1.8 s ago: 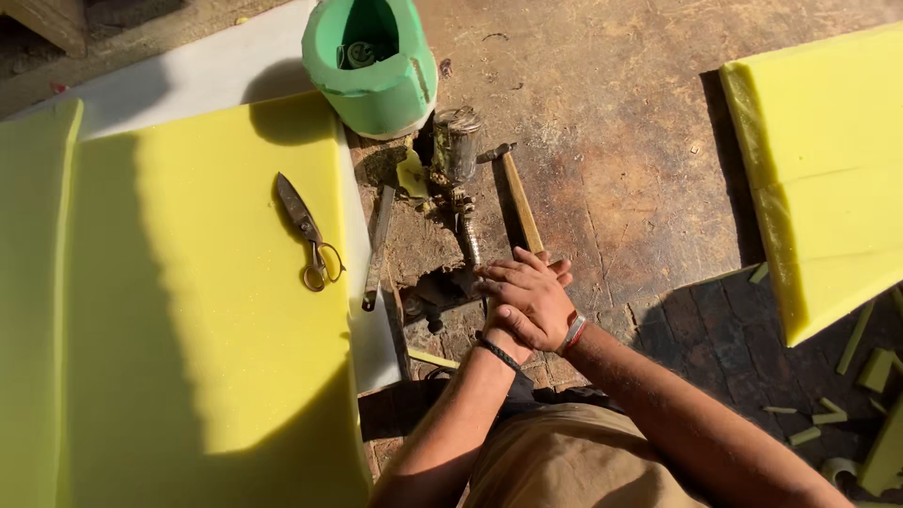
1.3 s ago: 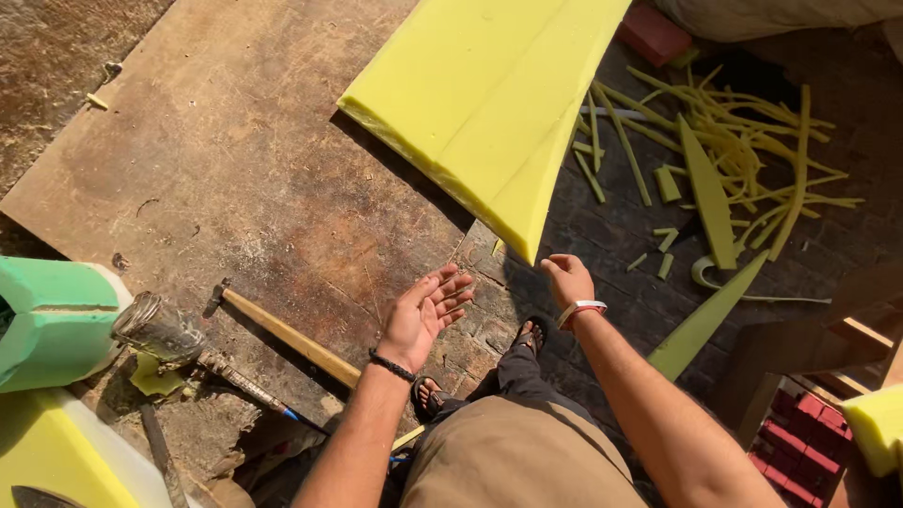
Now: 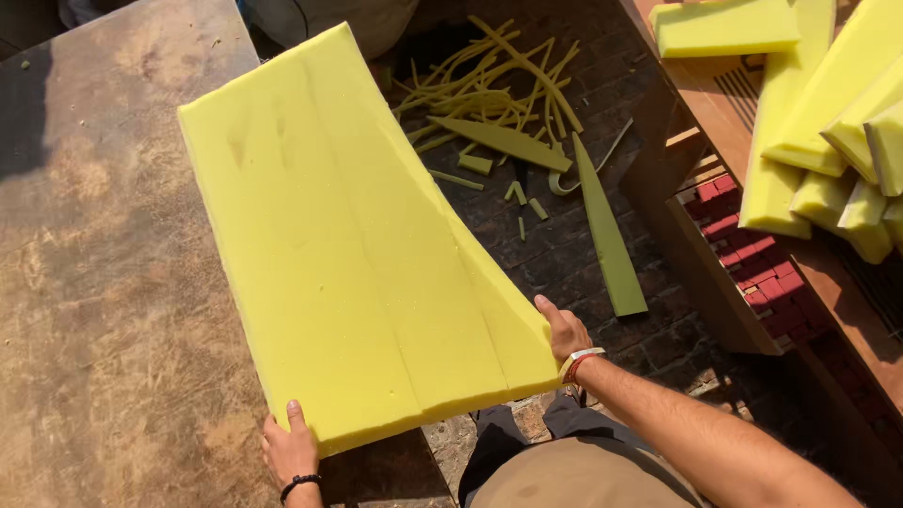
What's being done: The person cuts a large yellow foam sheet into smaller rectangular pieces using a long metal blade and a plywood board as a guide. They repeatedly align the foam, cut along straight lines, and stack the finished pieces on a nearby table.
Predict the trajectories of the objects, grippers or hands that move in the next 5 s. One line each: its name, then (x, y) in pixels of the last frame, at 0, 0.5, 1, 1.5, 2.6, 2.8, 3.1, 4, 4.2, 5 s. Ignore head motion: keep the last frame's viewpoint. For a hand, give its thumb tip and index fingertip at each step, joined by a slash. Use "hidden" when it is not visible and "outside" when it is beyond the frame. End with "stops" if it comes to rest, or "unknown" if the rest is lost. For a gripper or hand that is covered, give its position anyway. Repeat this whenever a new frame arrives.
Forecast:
large flared yellow foam slab: (360, 254) (684, 199) outside outside hidden hidden hidden outside stops
left hand: (290, 403)/(265, 419) (485, 272)/(499, 275) (871, 373)/(826, 372) (861, 432)/(832, 409) (547, 359)/(521, 304) (514, 338)/(476, 289) (362, 375)/(335, 372) outside outside outside
right hand: (543, 295)/(534, 330) (849, 492)/(793, 477) outside outside (504, 280)/(469, 300) (461, 281)/(410, 316) (373, 318)/(342, 388) (375, 495)/outside outside outside

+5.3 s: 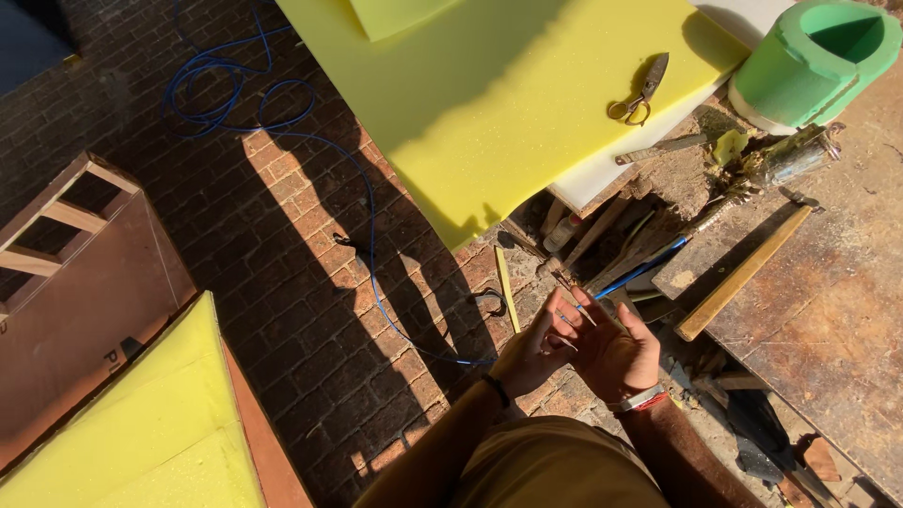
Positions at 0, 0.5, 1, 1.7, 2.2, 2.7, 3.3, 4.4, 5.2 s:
left hand: (573, 352)/(555, 286) (467, 310)/(461, 297) outside outside outside outside outside outside outside
right hand: (625, 304)/(574, 292) (531, 229)/(502, 237) (415, 352)/(415, 366) (394, 504)/outside outside (381, 447)/(385, 447) (336, 345)/(351, 292) outside outside

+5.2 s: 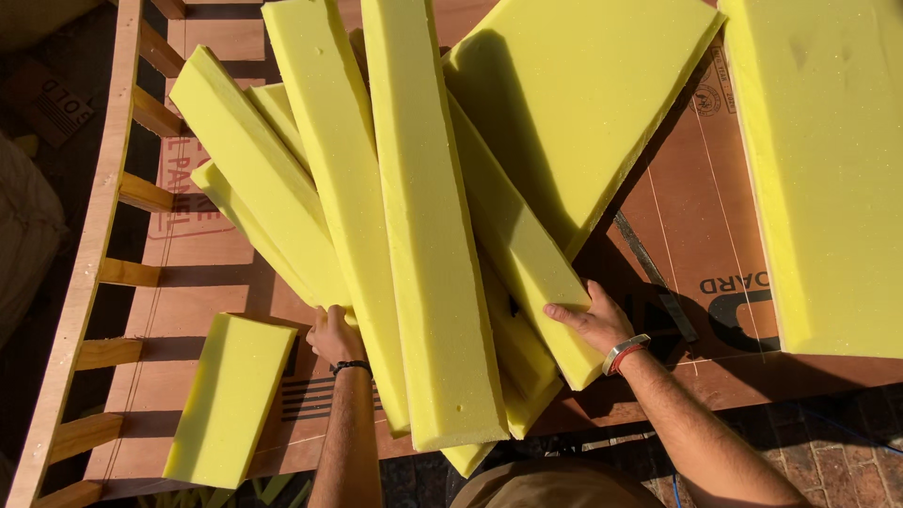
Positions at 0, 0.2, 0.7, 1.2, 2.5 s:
large flared yellow foam slab: (832, 169) (832, 169) (832, 169) outside outside
bunch of long yellow foam strips: (423, 240) (447, 234) (555, 186) (706, 138) (706, 138)
smaller tapered yellow foam slab: (571, 99) (601, 79) (707, 35) (762, 35) (762, 35)
left hand: (343, 311)/(344, 310) (376, 302)/(379, 299) (459, 250)/(414, 242) (779, 273)/(751, 233) (647, 200)/(604, 176)
right hand: (547, 310)/(573, 287) (580, 298)/(623, 265) (698, 260)/(723, 249) (885, 309)/outside (751, 197)/(770, 170)

